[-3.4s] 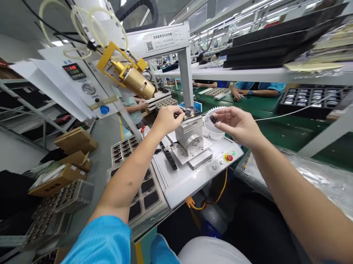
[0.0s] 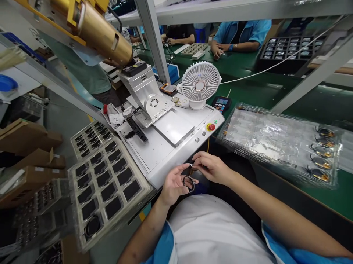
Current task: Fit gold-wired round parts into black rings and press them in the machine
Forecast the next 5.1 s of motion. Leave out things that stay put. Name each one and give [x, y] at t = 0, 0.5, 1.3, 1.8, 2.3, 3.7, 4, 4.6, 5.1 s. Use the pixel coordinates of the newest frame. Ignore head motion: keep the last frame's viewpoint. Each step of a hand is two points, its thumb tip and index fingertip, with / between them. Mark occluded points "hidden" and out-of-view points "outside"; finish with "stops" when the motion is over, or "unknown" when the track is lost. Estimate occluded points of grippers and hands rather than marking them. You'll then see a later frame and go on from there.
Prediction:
black ring: [188, 183] [181, 179] [198, 187] [194, 186] [188, 178] [189, 182] [192, 182] [185, 180] [186, 176]
gold-wired round part: [192, 166] [184, 161] [193, 159] [195, 164] [194, 175] [191, 182] [193, 182] [185, 181] [186, 176]
left hand: [189, 191]/[188, 165] [182, 184]/[183, 163] [205, 198]/[197, 168] [200, 195]/[197, 172] [191, 188]/[184, 169] [193, 193]/[182, 174] [195, 192]/[186, 176] [190, 190]/[182, 171] [193, 184]/[179, 163]
right hand: [196, 165]/[195, 169] [193, 148]/[196, 150] [190, 163]/[188, 162] [192, 170]/[193, 166] [192, 175]/[197, 175] [186, 185]/[194, 178] [187, 182]/[198, 182] [191, 123]/[196, 126] [184, 178]/[194, 178]

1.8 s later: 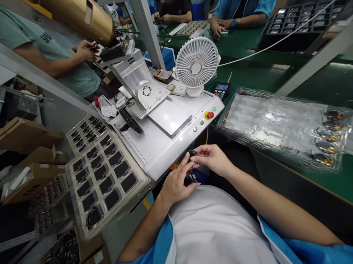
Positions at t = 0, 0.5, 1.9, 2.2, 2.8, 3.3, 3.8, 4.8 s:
black ring: [191, 176] [185, 169] [186, 172] [189, 172] [181, 171] [183, 167] [184, 167] hidden
gold-wired round part: [192, 154] [191, 165] [189, 172] [190, 172] [181, 172] [181, 167] [183, 167] hidden
left hand: [198, 185]/[194, 162] [188, 178]/[181, 160] [190, 183]/[179, 165] [192, 182]/[183, 166] [187, 180]/[179, 162] [190, 174]/[175, 155] [189, 173]/[176, 155] [192, 181]/[191, 173]
right hand: [189, 160]/[190, 157] [189, 166]/[195, 166] [183, 175]/[191, 168] [183, 172]/[195, 172] [187, 112]/[193, 115] [180, 169]/[191, 168] [180, 171]/[192, 170] unknown

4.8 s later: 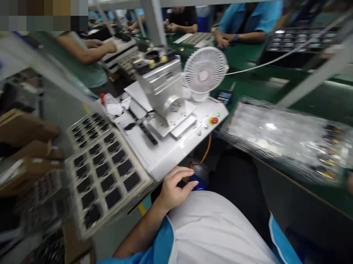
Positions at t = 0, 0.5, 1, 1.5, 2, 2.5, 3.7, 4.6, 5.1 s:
black ring: [153, 54] [153, 54] [153, 54] [149, 55] [222, 75] hidden [198, 171] [213, 181] [195, 188]
black ring: [92, 216] [91, 220] [88, 219] [78, 148] [153, 50] [153, 46] hidden hidden hidden
gold-wired round part: [333, 130] [333, 130] [333, 130] [333, 130] [333, 130] [333, 130] [334, 121] [229, 148] [201, 161]
left hand: [195, 183]/[195, 175] [112, 212]/[102, 222] [94, 213]/[91, 229] [83, 162]/[85, 164] [163, 63]/[156, 68] [160, 121]/[152, 87] [200, 175]/[197, 162] [213, 196]/[210, 163] [196, 205]/[195, 164]

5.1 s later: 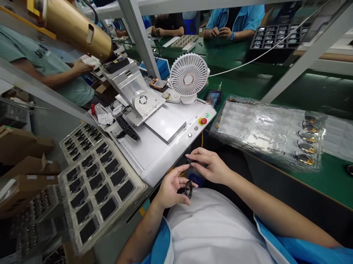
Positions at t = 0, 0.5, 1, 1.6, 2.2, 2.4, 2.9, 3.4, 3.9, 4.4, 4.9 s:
black ring: [189, 190] [186, 192] [176, 177] [190, 182] [190, 180] [190, 180] [182, 175] [182, 177] stops
gold-wired round part: [191, 163] [178, 167] [160, 165] [177, 155] [190, 156] [192, 156] [187, 169] [192, 171] [193, 173] [191, 172] [188, 172]
left hand: [189, 208]/[188, 166] [183, 210]/[185, 167] [174, 189]/[176, 159] [198, 193]/[183, 161] [198, 194]/[192, 165] [196, 193]/[191, 166] [185, 186]/[178, 166] [185, 191]/[177, 169] [184, 193]/[177, 170] [182, 191]/[175, 170] [187, 190]/[177, 171]
right hand: [194, 163]/[185, 159] [192, 166]/[184, 165] [182, 133]/[186, 134] [181, 161]/[179, 154] [187, 163]/[189, 161] [188, 160]/[192, 161] [182, 178]/[190, 173] [182, 180]/[185, 167] [181, 182]/[183, 166] [177, 179]/[184, 168] [177, 178]/[187, 178]

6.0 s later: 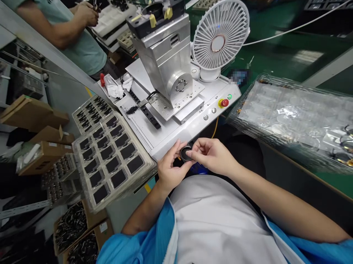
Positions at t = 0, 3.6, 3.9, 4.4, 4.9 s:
black ring: hidden [154, 20] [154, 20] [146, 13] [208, 22]
black ring: hidden [106, 124] [88, 119] [81, 99] outside
left hand: [193, 161]/[178, 140] [113, 126]/[114, 125] [106, 115]/[107, 119] [85, 116]/[91, 118] [156, 17]/[157, 23]

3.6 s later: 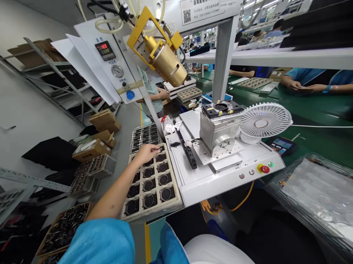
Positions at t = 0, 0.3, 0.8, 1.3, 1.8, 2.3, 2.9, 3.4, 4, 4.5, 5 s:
black ring: [222, 107] [222, 107] [218, 104] [261, 120] [262, 157] [263, 180] [241, 215] [226, 211] [235, 219] [236, 228] [222, 213]
black ring: [159, 149] [162, 147] [182, 147] [225, 102] [227, 104] [227, 104] hidden hidden hidden hidden hidden
gold-wired round part: hidden hidden hidden hidden hidden hidden outside outside outside [268, 205] [246, 194]
left hand: [162, 151]/[162, 150] [171, 147]/[167, 148] [176, 153]/[175, 153] [227, 112]/[224, 110] [221, 134]/[223, 106] [205, 214]/[209, 196] [240, 223]/[239, 204] [230, 215]/[226, 200] [240, 230]/[236, 209] [237, 247]/[236, 199] [224, 222]/[224, 192]

